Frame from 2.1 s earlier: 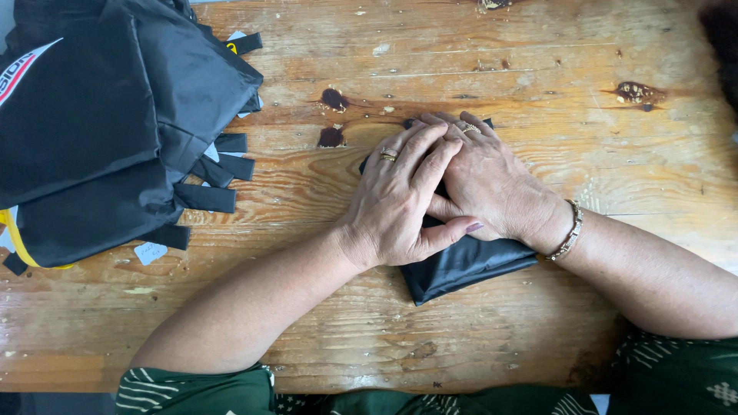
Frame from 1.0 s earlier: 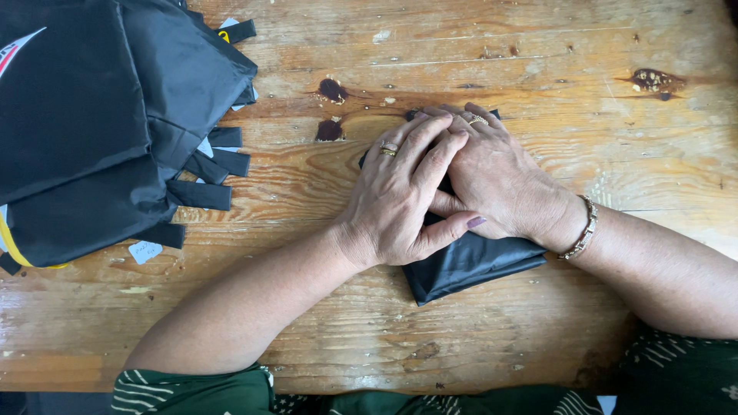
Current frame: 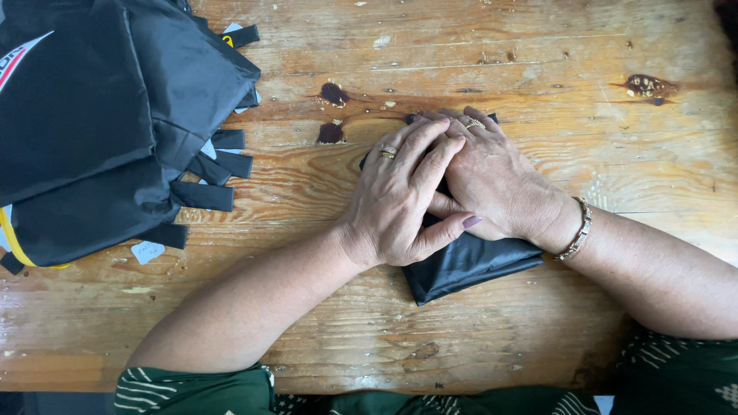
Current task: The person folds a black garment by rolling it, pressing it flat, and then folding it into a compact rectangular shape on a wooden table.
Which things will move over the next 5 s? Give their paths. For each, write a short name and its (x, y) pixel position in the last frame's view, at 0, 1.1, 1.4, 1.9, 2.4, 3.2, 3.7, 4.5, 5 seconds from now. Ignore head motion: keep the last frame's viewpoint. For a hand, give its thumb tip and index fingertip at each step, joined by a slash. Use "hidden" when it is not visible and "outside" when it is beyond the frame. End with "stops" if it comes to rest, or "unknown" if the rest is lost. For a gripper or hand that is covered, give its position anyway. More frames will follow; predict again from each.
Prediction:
left hand: (476, 225)/(461, 147) (476, 223)/(462, 148) (477, 222)/(462, 147) (477, 223)/(462, 145) (476, 223)/(461, 145) (477, 222)/(462, 148) (473, 223)/(461, 146) (427, 203)/(425, 134) (448, 203)/(433, 130)
right hand: (413, 210)/(411, 142) (413, 209)/(412, 137) (418, 213)/(417, 140) (415, 207)/(415, 140) (414, 209)/(413, 133) (415, 210)/(415, 134) (412, 208)/(413, 132) (418, 204)/(432, 114) (412, 212)/(422, 126)

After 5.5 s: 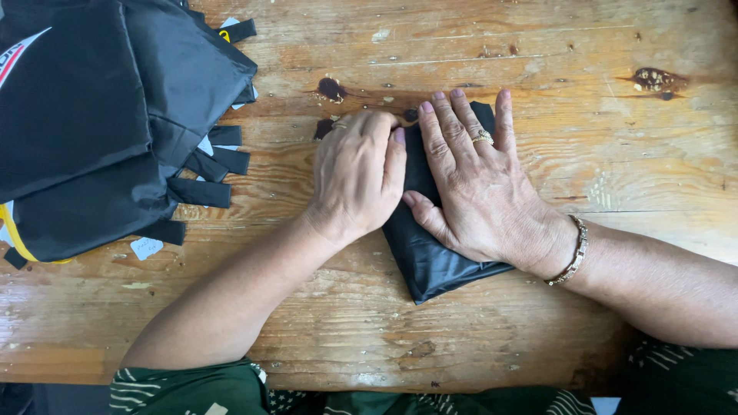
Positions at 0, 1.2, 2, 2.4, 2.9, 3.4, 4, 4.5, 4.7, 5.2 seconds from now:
folded black garment: (451, 203) (448, 194) (454, 181) (466, 166) (490, 109) (486, 157) (426, 187) (426, 188) (425, 190) (425, 195)
left hand: (399, 139)/(395, 142) (415, 144)/(379, 149) (413, 133)/(375, 152) (401, 121)/(390, 148) (414, 181)/(390, 53) (438, 157)/(386, 72) (398, 111)/(377, 128) (397, 111)/(371, 116) (405, 116)/(386, 106) (405, 110)/(378, 142)
right hand: (405, 207)/(422, 118) (392, 264)/(403, 129) (421, 286)/(433, 183) (460, 220)/(447, 182) (548, 167)/(530, 57) (541, 148)/(480, 88) (441, 175)/(450, 121) (432, 173)/(443, 121) (439, 184)/(442, 111) (406, 229)/(410, 135)

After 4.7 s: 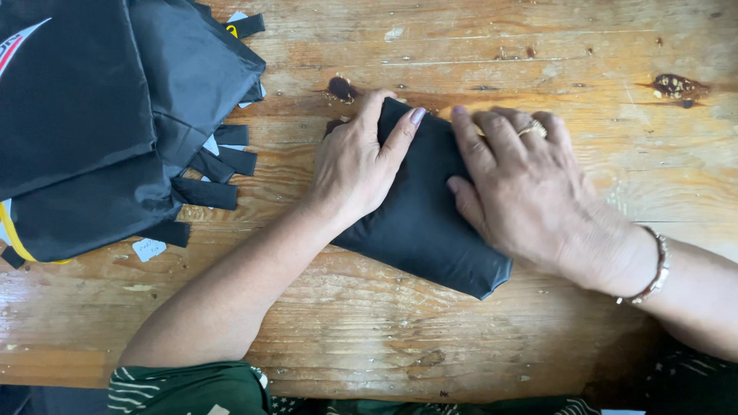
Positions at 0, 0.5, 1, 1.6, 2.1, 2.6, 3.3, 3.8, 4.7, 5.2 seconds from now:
folded black garment: (437, 197) (438, 202) (445, 203) (460, 219) (455, 227) (459, 225) (458, 226) (461, 232) (447, 258) (446, 253)
black VISION pouch with yellow trim: (59, 95) (59, 95) (59, 95) (59, 95) (59, 95) (63, 101) (388, 19) (371, 31) (345, 97) (331, 121)
left hand: (419, 121)/(398, 108) (420, 115)/(389, 146) (423, 119)/(398, 130) (445, 139)/(420, 138) (234, 125)/(266, 110) (130, 150)/(138, 144) (394, 20)/outside (352, 132)/(372, 108) (371, 166)/(384, 172) (405, 173)/(398, 183)
right hand: (452, 191)/(458, 116) (418, 237)/(425, 140) (427, 237)/(440, 144) (417, 293)/(437, 188) (418, 292)/(439, 188) (418, 291)/(439, 189) (418, 291)/(440, 187) (438, 290)/(419, 192) (431, 320)/(408, 239) (436, 337)/(410, 226)

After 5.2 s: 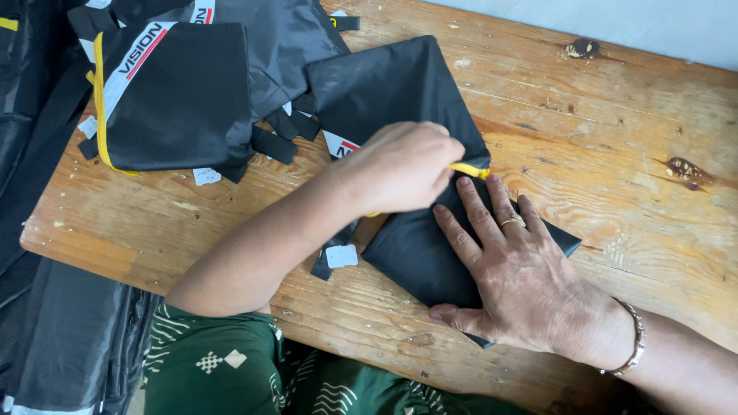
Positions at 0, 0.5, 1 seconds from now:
left hand: (447, 173)/(437, 181) (438, 188)/(450, 173) (447, 198)/(452, 201)
right hand: (433, 321)/(440, 216) (426, 301)/(442, 201) (431, 288)/(452, 187)

